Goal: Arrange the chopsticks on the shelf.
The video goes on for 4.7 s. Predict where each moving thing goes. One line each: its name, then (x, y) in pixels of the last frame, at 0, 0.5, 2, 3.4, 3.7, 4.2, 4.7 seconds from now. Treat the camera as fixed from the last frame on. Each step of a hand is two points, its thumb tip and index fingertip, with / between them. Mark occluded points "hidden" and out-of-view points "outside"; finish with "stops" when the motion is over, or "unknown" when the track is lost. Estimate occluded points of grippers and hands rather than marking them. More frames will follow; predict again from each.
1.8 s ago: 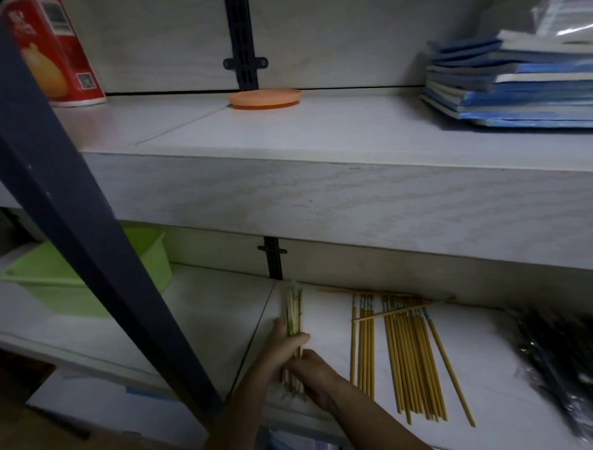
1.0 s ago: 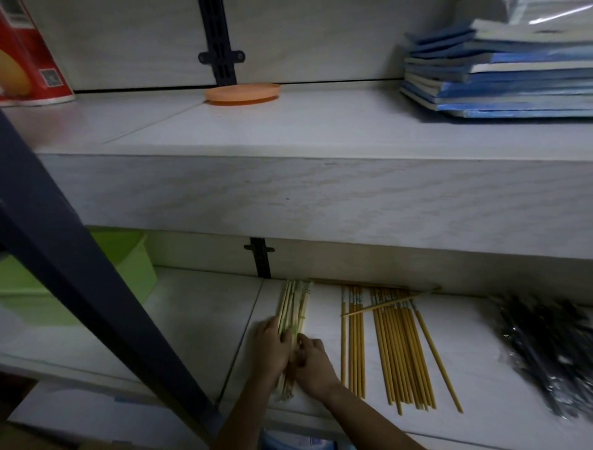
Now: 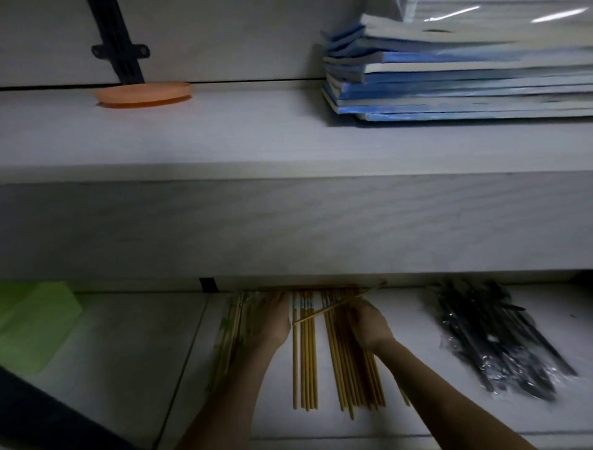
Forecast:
bundle of yellow wooden chopsticks: (339, 351) (339, 351) (340, 350) (344, 346) (328, 327) (356, 342) (381, 334)
left hand: (283, 305)/(288, 282) (291, 292)/(289, 279) (315, 339)/(296, 318) (340, 301)/(340, 307) (320, 298)/(318, 305) (320, 315)/(319, 322) (300, 332)/(321, 325)
right hand: (351, 311)/(344, 297) (346, 309)/(345, 308) (352, 333)/(366, 318) (327, 354)/(322, 332) (347, 342)/(346, 312) (368, 321)/(364, 314) (389, 291)/(389, 307)

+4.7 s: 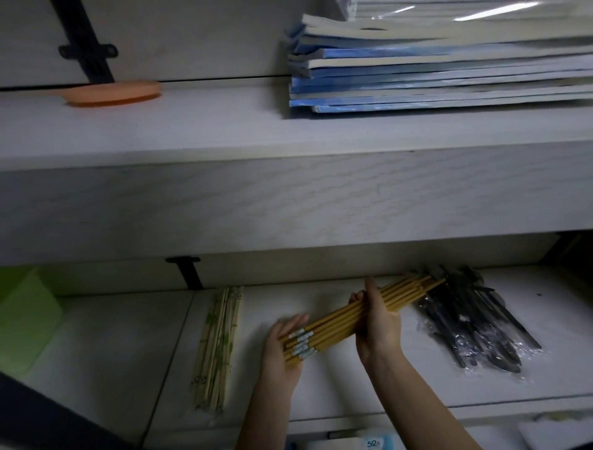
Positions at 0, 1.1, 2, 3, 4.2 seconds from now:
bundle of yellow wooden chopsticks: (357, 317) (326, 316) (329, 321) (318, 345) (315, 344)
left hand: (283, 321)/(303, 314) (321, 309)/(332, 301) (349, 354)/(343, 339) (306, 329)/(302, 311) (304, 334)/(297, 310)
right hand: (364, 277)/(363, 292) (296, 301)/(304, 298) (309, 302)/(314, 308) (311, 313)/(304, 321) (324, 332)/(320, 311)

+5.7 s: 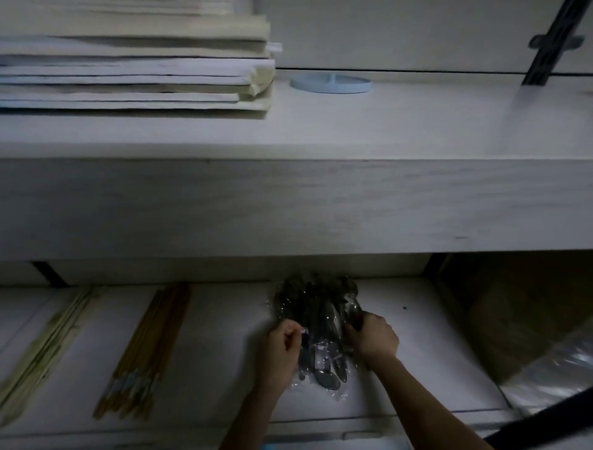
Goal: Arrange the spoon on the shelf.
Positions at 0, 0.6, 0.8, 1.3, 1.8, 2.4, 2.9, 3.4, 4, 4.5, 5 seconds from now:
metal spoon: hidden (367, 325) (360, 315) (370, 310) (329, 318) (274, 377) (296, 364) (299, 358) (292, 369) (290, 369) (288, 360)
metal spoon: hidden hidden hidden hidden hidden (335, 302) (368, 303) (303, 354) (293, 368) (290, 368) (288, 359)
left hand: (299, 331)/(307, 332) (297, 337)/(305, 338) (295, 337)/(304, 337) (293, 337)/(302, 337) (303, 309)/(307, 306) (246, 329)/(262, 334) (269, 320)/(283, 315) (272, 320)/(289, 317) (266, 328)/(279, 323) (268, 324)/(270, 328) (256, 318)/(268, 320)
right hand: (348, 320)/(355, 320) (365, 312)/(374, 314) (364, 315)/(371, 315) (362, 312)/(371, 308) (338, 334)/(332, 350) (332, 299)/(337, 302) (393, 314)/(389, 325) (332, 359)/(332, 378) (310, 375)/(318, 397) (294, 383)/(299, 372) (304, 373)/(304, 371)

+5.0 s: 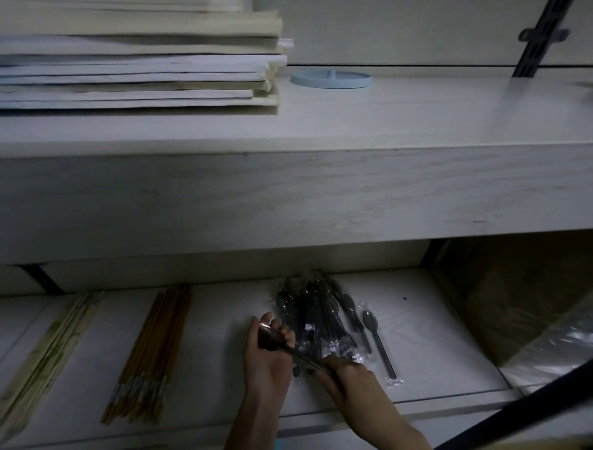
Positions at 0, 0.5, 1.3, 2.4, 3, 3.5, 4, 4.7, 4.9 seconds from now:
pile of wrapped black plastic spoons: (320, 319) (320, 319) (320, 319) (320, 319) (320, 319) (322, 319) (341, 321) (330, 319) (332, 315)
metal spoon: (296, 354) (291, 352) (289, 352) (296, 347) (285, 361) (261, 373) (270, 368) (279, 367) (281, 367)
metal spoon: (296, 354) (291, 351) (289, 351) (296, 346) (285, 361) (261, 373) (270, 368) (279, 367) (281, 367)
left hand: (262, 315)/(274, 316) (249, 319)/(270, 318) (254, 316)/(268, 314) (255, 324)/(256, 310) (248, 331)/(255, 316) (230, 339)/(239, 331) (240, 334)/(248, 327) (250, 331)/(257, 324) (254, 331)/(261, 323)
right hand: (313, 365)/(313, 364) (314, 354)/(316, 361) (306, 363)/(314, 361) (315, 365)/(323, 352) (304, 371)/(298, 385) (299, 325)/(302, 299) (319, 317)/(321, 303) (354, 329)/(355, 309) (357, 327)/(353, 322)

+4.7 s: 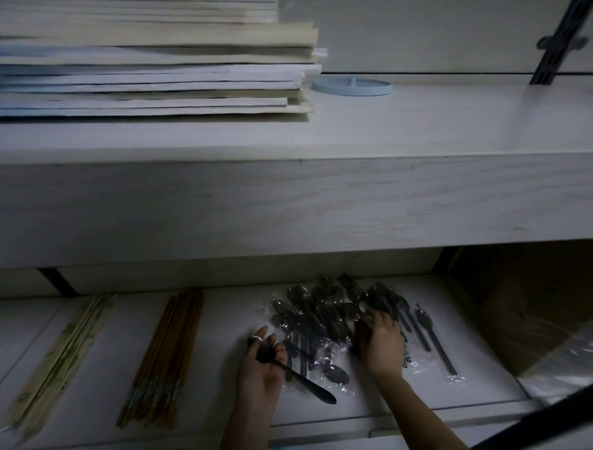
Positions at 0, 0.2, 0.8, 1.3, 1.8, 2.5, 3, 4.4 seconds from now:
metal spoon: (293, 373) (295, 373) (316, 367) (311, 360) (315, 362) (315, 371) (317, 371) (320, 366)
metal spoon: hidden (367, 332) (317, 343) (312, 352) (315, 360) hidden hidden hidden
metal spoon: hidden hidden hidden hidden hidden (367, 328) (369, 304) (320, 364)
left hand: (263, 336)/(271, 329) (267, 336)/(275, 329) (290, 327)/(300, 320) (290, 327)/(300, 321) (280, 325)/(298, 328) (279, 331)/(290, 328) (283, 331)/(294, 326) (286, 324)/(299, 317)
right hand: (367, 335)/(368, 315) (370, 334)/(365, 328) (317, 335)/(308, 325) (309, 353)/(294, 332) (306, 359)/(291, 346) (363, 327)/(368, 330) (373, 316)/(371, 316) (327, 368)/(330, 389)

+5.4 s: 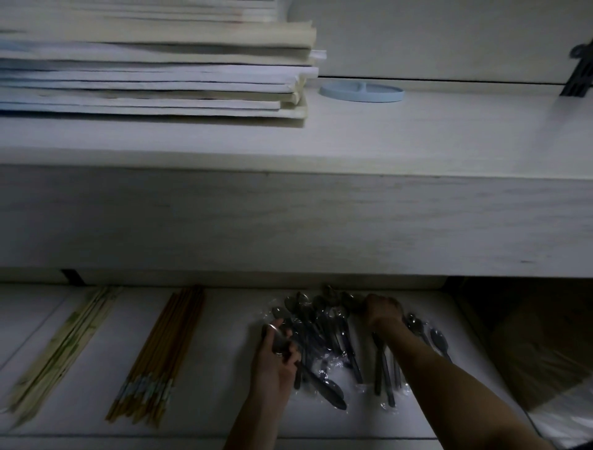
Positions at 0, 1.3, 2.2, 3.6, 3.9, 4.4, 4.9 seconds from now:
metal spoon: (306, 371) (304, 375) (303, 373) (288, 382) (288, 383) (296, 376) (298, 371)
metal spoon: (369, 306) (305, 357) (304, 374) hidden hidden hidden hidden
metal spoon: hidden hidden hidden (338, 324) (336, 325) (295, 338) (299, 361)
left hand: (272, 323)/(285, 322) (276, 335)/(292, 326) (273, 330)/(284, 337) (251, 339)/(264, 336) (253, 340)/(264, 336) (263, 334)/(274, 333) (271, 337)/(278, 329)
right hand: (364, 304)/(367, 301) (293, 348)/(292, 341) (307, 367)/(307, 401) (345, 323)/(340, 324) (338, 325)/(336, 322) (304, 347)/(298, 348) (305, 364)/(296, 369)

